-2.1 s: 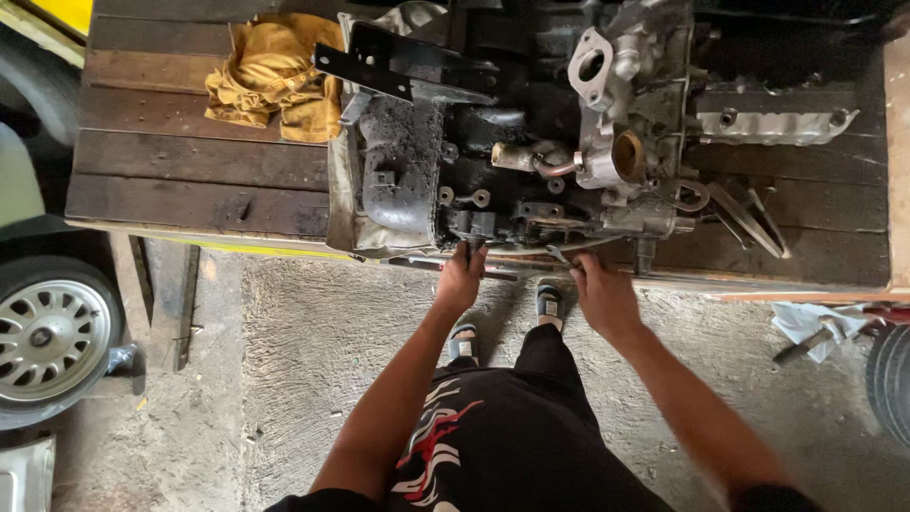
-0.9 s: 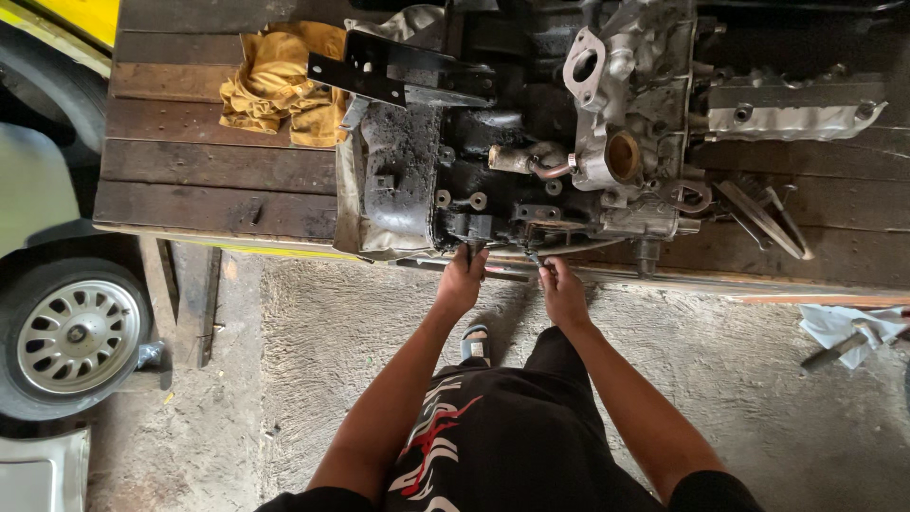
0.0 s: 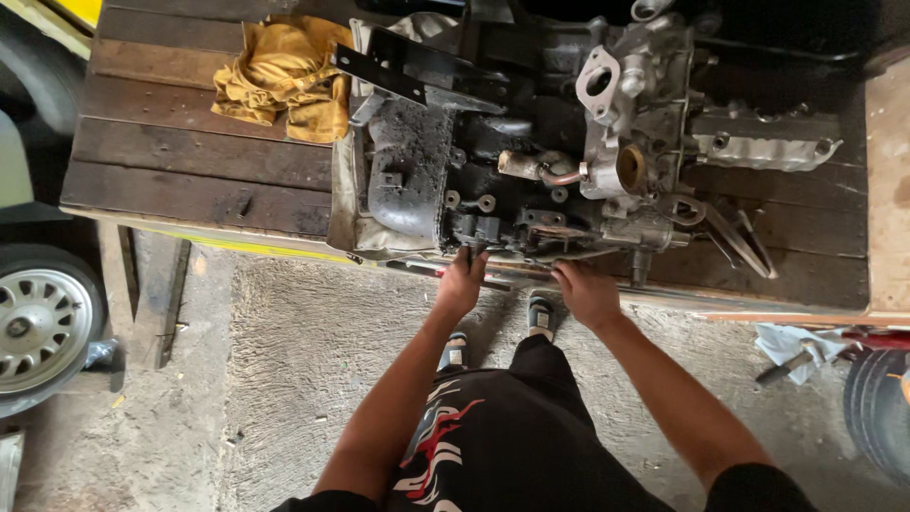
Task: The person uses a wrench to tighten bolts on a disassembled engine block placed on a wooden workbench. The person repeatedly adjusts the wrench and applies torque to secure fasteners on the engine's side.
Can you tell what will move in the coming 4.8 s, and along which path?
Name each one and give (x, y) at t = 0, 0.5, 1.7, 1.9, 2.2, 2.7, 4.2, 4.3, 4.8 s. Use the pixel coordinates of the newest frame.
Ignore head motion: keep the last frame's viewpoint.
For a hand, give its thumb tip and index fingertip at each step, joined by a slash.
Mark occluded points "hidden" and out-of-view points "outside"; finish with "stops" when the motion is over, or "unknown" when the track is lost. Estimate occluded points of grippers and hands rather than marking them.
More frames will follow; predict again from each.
small metal wrench: (547, 266) (541, 265) (531, 284) (520, 275) (518, 272) (518, 271) (530, 270) stops
left hand: (484, 254)/(474, 258) (484, 255)/(472, 257) (483, 256)/(474, 264) (482, 255)/(471, 266) (482, 255)/(470, 263) (486, 260)/(466, 256) (497, 245)/(475, 196) stops
right hand: (554, 274)/(557, 266) (549, 275)/(552, 267) (531, 280)/(530, 277) (520, 278)/(519, 276) (518, 275)/(516, 272) (518, 278)/(516, 274) (528, 275)/(532, 272) stops

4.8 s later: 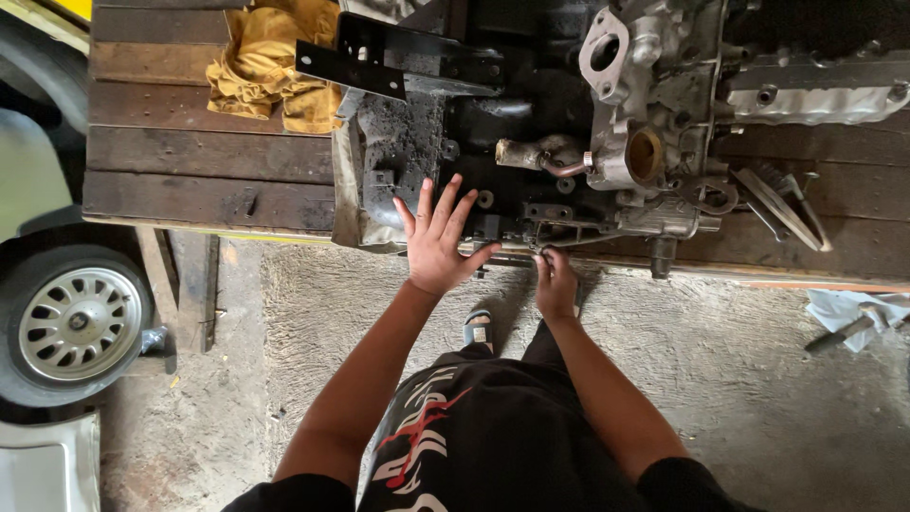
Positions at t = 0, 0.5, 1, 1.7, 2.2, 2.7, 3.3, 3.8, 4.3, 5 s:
small metal wrench: (540, 250) (547, 253) (548, 259) (550, 268) (541, 256) (546, 253) (547, 254) (554, 252) (572, 262) (543, 264)
left hand: (500, 243)/(471, 190) (498, 243)/(467, 190) (485, 246)/(445, 189) (497, 255)/(489, 254) (501, 248)/(496, 251) (493, 253)/(483, 259) (491, 254)/(477, 253) stops
right hand: (539, 257)/(543, 252) (550, 261)/(555, 258) (549, 249)/(559, 253) (550, 272)/(550, 267) (543, 265)/(543, 261) (544, 259)/(546, 250) (546, 260)/(551, 252) (555, 259)/(568, 253) (576, 270)/(576, 267) (542, 268)/(541, 266)

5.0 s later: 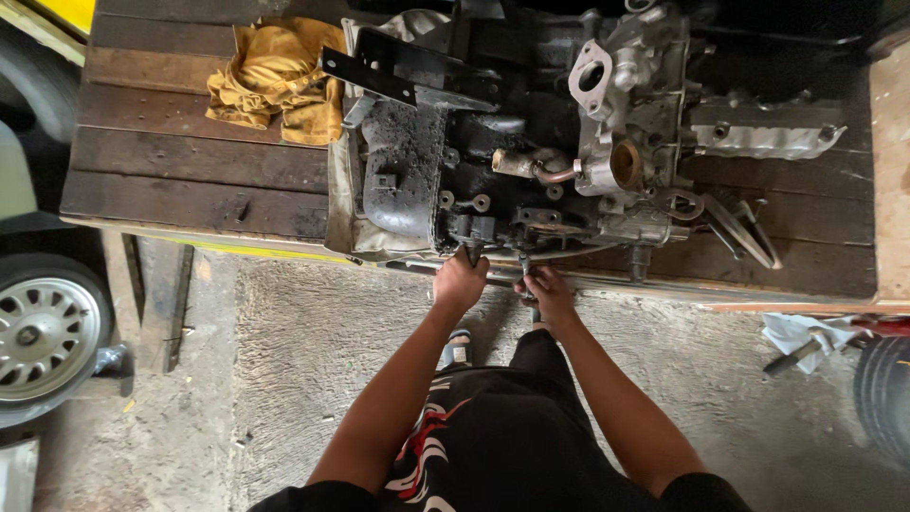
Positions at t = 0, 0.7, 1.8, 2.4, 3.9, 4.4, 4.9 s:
small metal wrench: (528, 273) (527, 264) (534, 257) (537, 272) (532, 266) (543, 270) (552, 273)
right hand: (526, 276)/(525, 275) (525, 270)/(523, 265) (540, 262)/(552, 262) (538, 282)/(541, 279) (530, 270)/(536, 272) (564, 263)/(551, 248) (558, 285)/(560, 284)

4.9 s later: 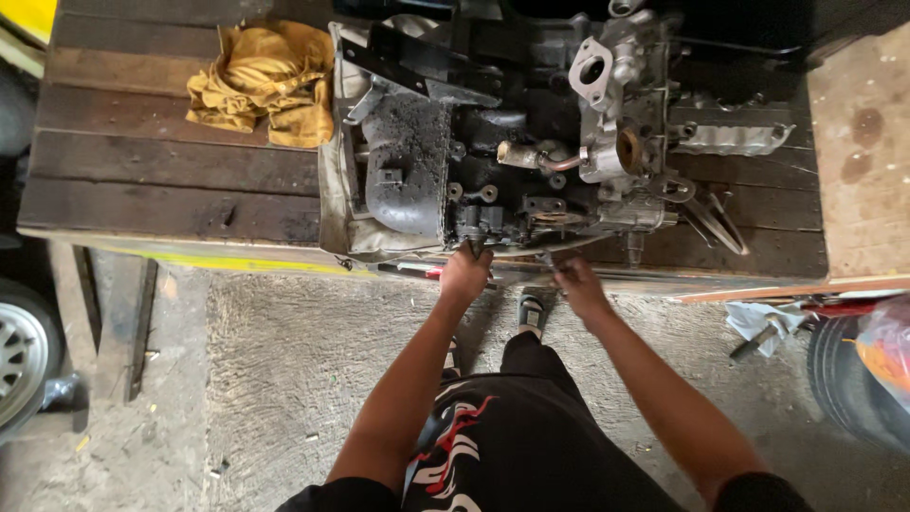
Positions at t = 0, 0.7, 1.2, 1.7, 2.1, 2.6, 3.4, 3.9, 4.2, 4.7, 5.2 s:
small metal wrench: (552, 265) (525, 263) (536, 257) (524, 253) (539, 251) (527, 252) (539, 271) (525, 258) (525, 258) (538, 253) (533, 251)
left hand: (488, 252)/(477, 254) (492, 256)/(475, 256) (479, 255)/(458, 255) (480, 252)/(458, 249) (482, 251)/(464, 251) (481, 254)/(465, 254) (484, 253)/(465, 252) (478, 254)/(459, 254) (474, 254)/(459, 261) (478, 254)/(457, 254) (483, 251)/(468, 253)
right hand: (558, 275)/(559, 275) (528, 269)/(531, 268) (531, 259)/(535, 256) (527, 261)/(528, 258) (543, 256)/(548, 247) (532, 261)/(537, 254) (546, 284)/(547, 280) (525, 265)/(528, 262) (523, 265)/(526, 264) (536, 257)/(543, 253) (537, 253)/(532, 254)

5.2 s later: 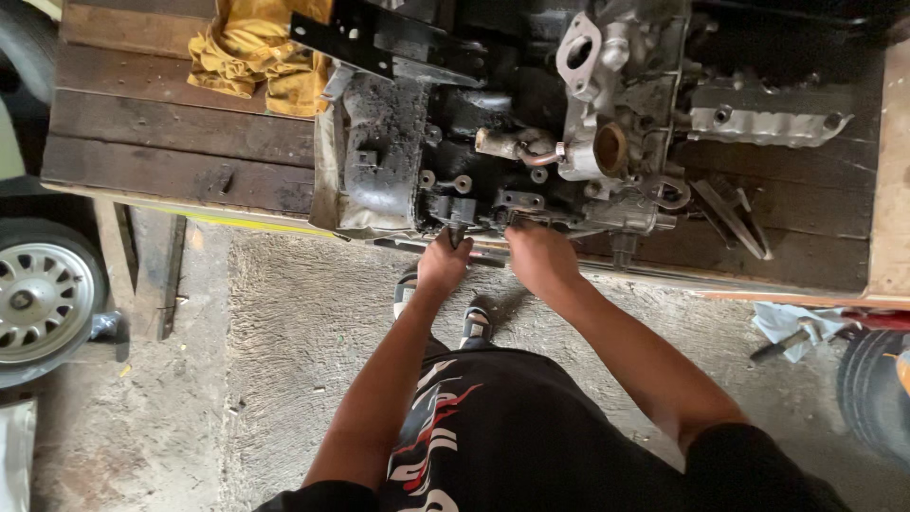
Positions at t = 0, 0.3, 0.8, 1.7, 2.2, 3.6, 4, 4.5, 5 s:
small metal wrench: (521, 243) (516, 242) (533, 265) (540, 264) (524, 254) (526, 246) stops
left hand: (468, 240)/(456, 239) (468, 240)/(456, 238) (463, 250)/(454, 253) (476, 264)/(476, 250) (469, 253)/(450, 236) (471, 240)/(473, 242) (471, 240)/(473, 246) (459, 235)/(454, 229) (437, 264)/(405, 226)
right hand: (523, 247)/(519, 247) (539, 258)/(532, 259) (553, 278)/(541, 271) (541, 273)/(547, 263) (530, 261)/(536, 252) (533, 253)/(536, 244) (534, 253)/(538, 245) stops

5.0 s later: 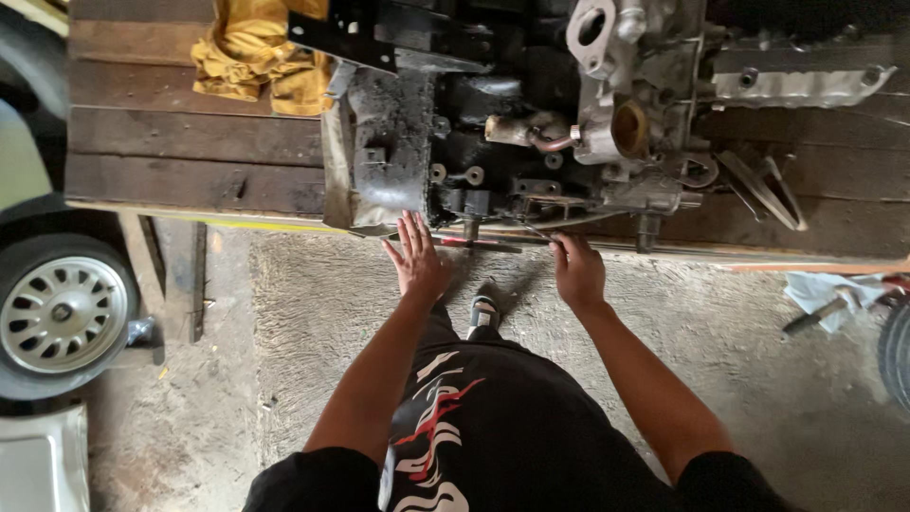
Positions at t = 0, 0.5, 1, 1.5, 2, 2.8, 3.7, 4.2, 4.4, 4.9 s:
small metal wrench: (539, 232) (537, 232) (538, 232) (542, 231) (549, 247) (559, 271) (540, 243) (539, 238) (545, 234) (515, 242)
left hand: (451, 255)/(417, 218) (455, 261)/(432, 225) (462, 242)/(469, 230) (484, 236)/(470, 227) (486, 232)/(472, 223) (484, 236)/(471, 229) (482, 238)/(471, 229) (481, 238)/(471, 235) (482, 238)/(469, 232) (486, 237)/(472, 225)
right hand: (553, 244)/(556, 237) (550, 243)/(552, 234) (549, 241)/(552, 232) (557, 240)/(554, 232) (552, 225)/(553, 219) (575, 271)/(586, 272) (547, 254)/(549, 248) (540, 241)/(539, 240) (550, 238)/(553, 239) (511, 249)/(516, 245)

